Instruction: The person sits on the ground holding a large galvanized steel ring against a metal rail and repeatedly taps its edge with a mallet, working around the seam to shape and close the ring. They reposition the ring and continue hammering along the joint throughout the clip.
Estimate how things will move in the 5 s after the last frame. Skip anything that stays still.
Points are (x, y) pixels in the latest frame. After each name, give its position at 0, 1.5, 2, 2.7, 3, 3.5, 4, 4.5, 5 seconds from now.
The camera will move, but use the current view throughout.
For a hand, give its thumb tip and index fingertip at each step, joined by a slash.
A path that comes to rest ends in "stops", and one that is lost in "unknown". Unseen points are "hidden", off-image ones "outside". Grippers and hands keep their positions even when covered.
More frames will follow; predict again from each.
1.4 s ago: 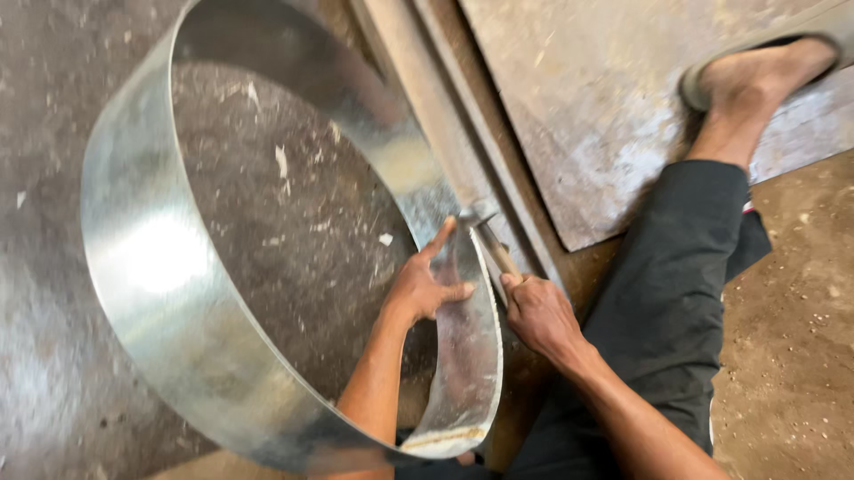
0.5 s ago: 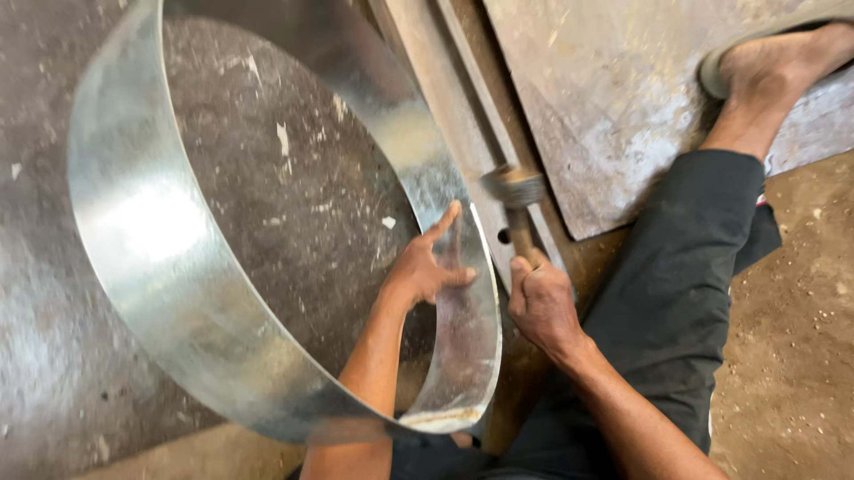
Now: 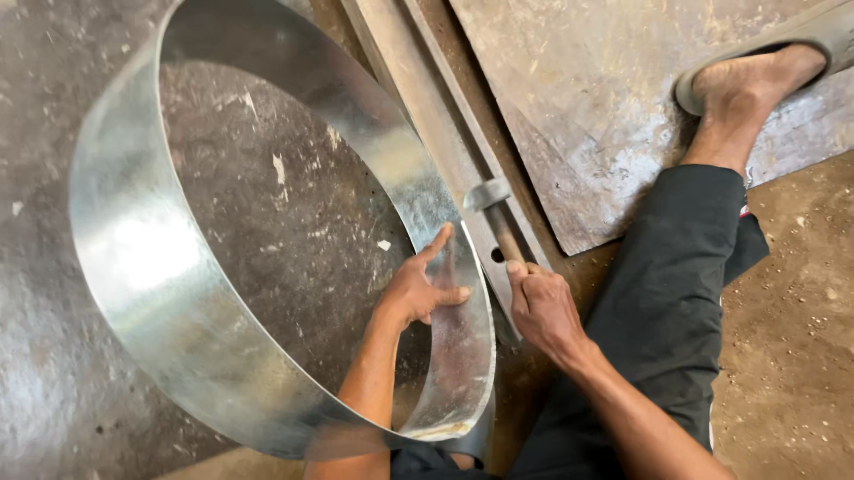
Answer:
large galvanized steel ring: (163, 276) (155, 260) (185, 321) (173, 301) (152, 324) (150, 323) (166, 310) (178, 309) (171, 306)
hammer with wooden handle: (500, 227) (484, 227) (503, 274) (502, 276) (513, 285) (530, 271) (501, 278) (541, 265) (501, 262)
left hand: (467, 300)/(444, 226) (462, 298)/(444, 225) (482, 309)/(433, 241) (464, 266)/(420, 192) (470, 281)/(424, 215) (468, 281)/(426, 214) stops
right hand: (509, 264)/(523, 294) (491, 259)/(509, 289) (517, 311)/(532, 333) (513, 316)/(530, 343) (527, 325)/(540, 352) (536, 312)/(539, 342) (515, 317)/(528, 340) (545, 303)/(545, 328) (515, 308)/(529, 333)

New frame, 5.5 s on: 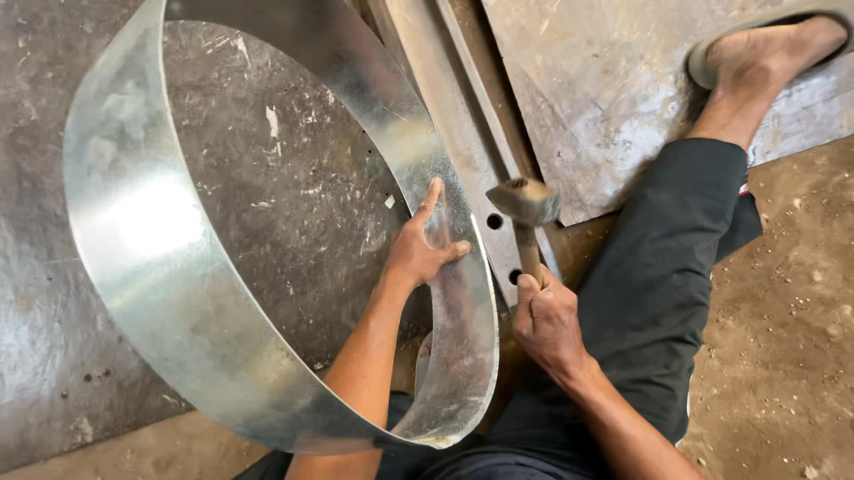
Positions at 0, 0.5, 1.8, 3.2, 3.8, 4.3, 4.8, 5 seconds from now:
large galvanized steel ring: (160, 260) (176, 244) (178, 236) (158, 240) (164, 236) (163, 221) (143, 229) (96, 281)
hammer with wooden handle: (526, 235) (505, 218) (502, 210) (514, 206) (512, 194) (484, 198) (480, 203) (475, 203)
left hand: (464, 250)/(431, 180) (463, 251)/(431, 181) (466, 252)/(434, 177) (461, 253)/(435, 186) (460, 254)/(434, 186) (462, 252)/(436, 181) (458, 230)/(409, 163) (451, 215)/(405, 150)
right hand: (526, 267)/(525, 285) (514, 263)/(521, 287) (509, 253)/(518, 279) (516, 238)/(517, 263) (517, 234)/(521, 259) (493, 240)/(503, 263) (491, 237)/(507, 261) (486, 238)/(500, 261)

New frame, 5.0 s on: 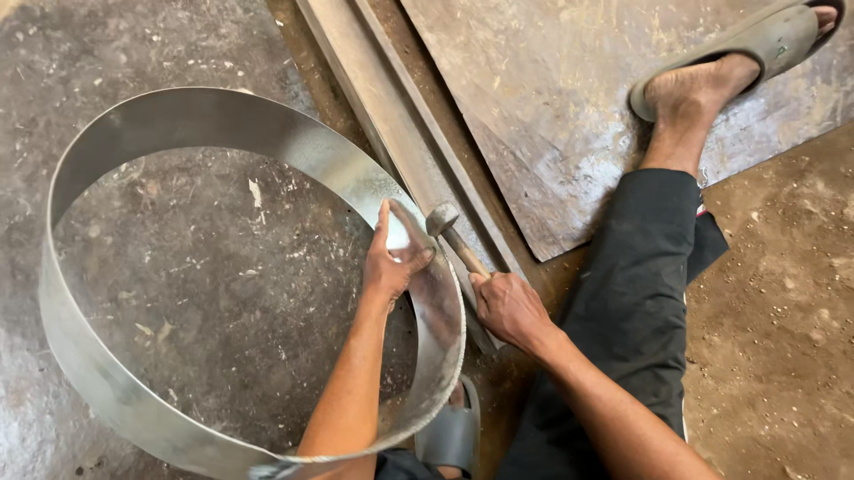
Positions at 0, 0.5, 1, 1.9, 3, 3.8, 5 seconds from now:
large galvanized steel ring: (87, 367) (156, 305) (155, 348) (149, 348) (160, 342) (150, 336) (142, 335)
hammer with wooden handle: (458, 245) (471, 258) (502, 290) (495, 280) (512, 269) (482, 277) (503, 266)
left hand: (436, 259)/(385, 202) (443, 272)/(405, 204) (461, 301)/(422, 235) stops
right hand: (471, 278)/(490, 298) (483, 295)/(504, 321) (520, 335)/(524, 362) (508, 325)/(520, 351) (521, 313)/(522, 336) (497, 315)/(509, 332) (509, 297)/(516, 322)

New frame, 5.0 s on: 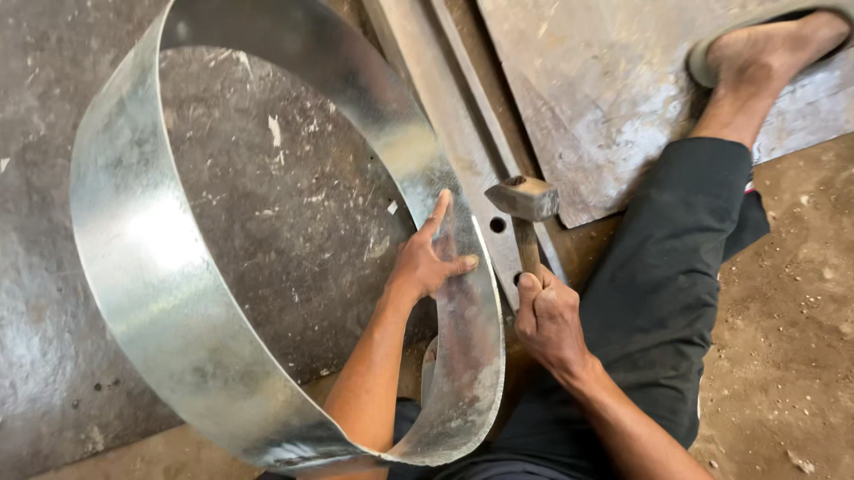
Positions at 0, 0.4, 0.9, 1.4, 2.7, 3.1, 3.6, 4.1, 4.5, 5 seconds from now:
large galvanized steel ring: (157, 267) (164, 254) (163, 252) (170, 247) (172, 245) (159, 241) (151, 249) (163, 230) (176, 228) (103, 232)
hammer with wooden handle: (524, 232) (501, 231) (509, 221) (491, 226) (487, 216) (493, 206) (514, 209) (501, 198) (482, 208) (478, 214)
left hand: (474, 265)/(440, 192) (470, 266)/(442, 189) (475, 264)/(442, 187) (469, 267)/(439, 195) (470, 266)/(441, 189) (472, 265)/(443, 188) (473, 264)/(443, 188) (470, 266)/(442, 191) (474, 247)/(428, 167) (451, 225)/(413, 148)
right hand: (527, 264)/(530, 289) (511, 278)/(514, 291) (518, 265)/(523, 292) (503, 264)/(516, 290) (500, 254)/(512, 278) (504, 250)/(515, 275) (518, 241)/(519, 261) (507, 239)/(515, 264) (495, 244)/(512, 269) (490, 253)/(503, 273)

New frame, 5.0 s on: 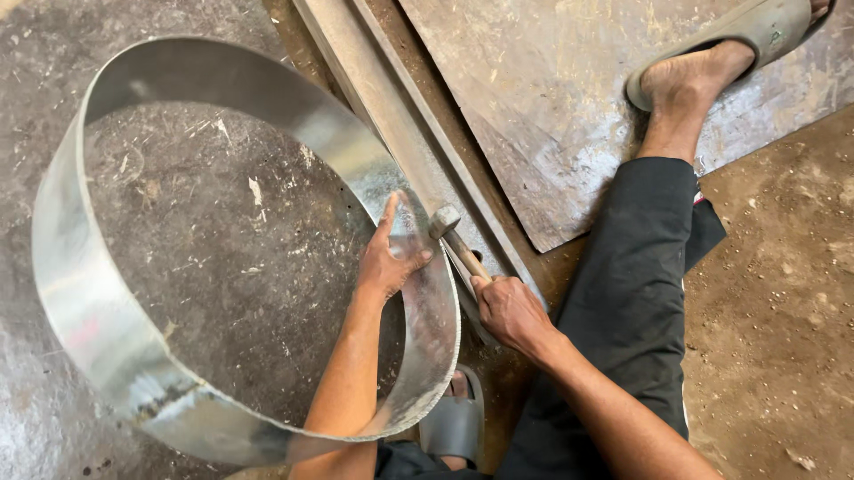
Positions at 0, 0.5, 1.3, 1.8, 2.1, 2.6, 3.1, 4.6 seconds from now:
large galvanized steel ring: (91, 307) (198, 349) (155, 338) (173, 344) (162, 343) (153, 340) (146, 337) (143, 328)
hammer with wooden handle: (459, 247) (494, 290) (486, 272) (509, 279) (510, 276) (490, 267) (503, 271) (489, 251)
left hand: (434, 260)/(390, 192) (458, 294)/(416, 226) (458, 291)/(417, 222) (459, 291)/(418, 226) stops
right hand: (474, 283)/(490, 301) (509, 326)/(530, 352) (506, 319)/(511, 328) (518, 315)/(526, 337) (520, 307)/(523, 330) (506, 306)/(516, 327) (509, 307)/(517, 327) (507, 292)/(510, 312)

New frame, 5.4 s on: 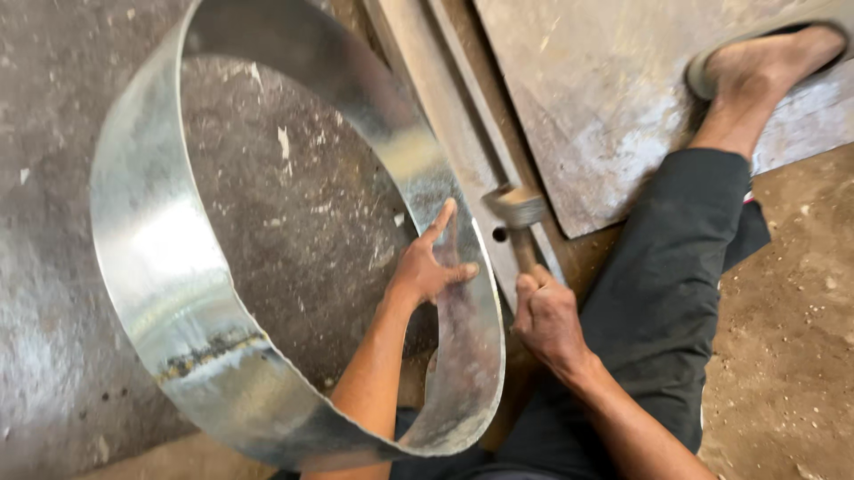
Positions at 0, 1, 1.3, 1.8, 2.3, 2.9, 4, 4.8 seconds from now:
large galvanized steel ring: (171, 260) (194, 251) (189, 245) (240, 239) (182, 282) (179, 279) (177, 283) (152, 266)
hammer with wooden handle: (523, 236) (501, 230) (489, 230) (500, 250) (530, 274) (520, 262) (539, 265) (503, 255)
left hand: (474, 274)/(449, 200) (471, 275)/(446, 204) (461, 239)/(404, 171) (467, 257)/(433, 174) (476, 277)/(437, 202) (479, 279)/(442, 199) stops
right hand: (524, 272)/(529, 295) (514, 268)/(525, 288) (506, 266)/(525, 293) (514, 287)/(535, 317) (545, 314)/(543, 339) (535, 308)/(535, 330) (544, 296)/(542, 317) (517, 299)/(530, 325)

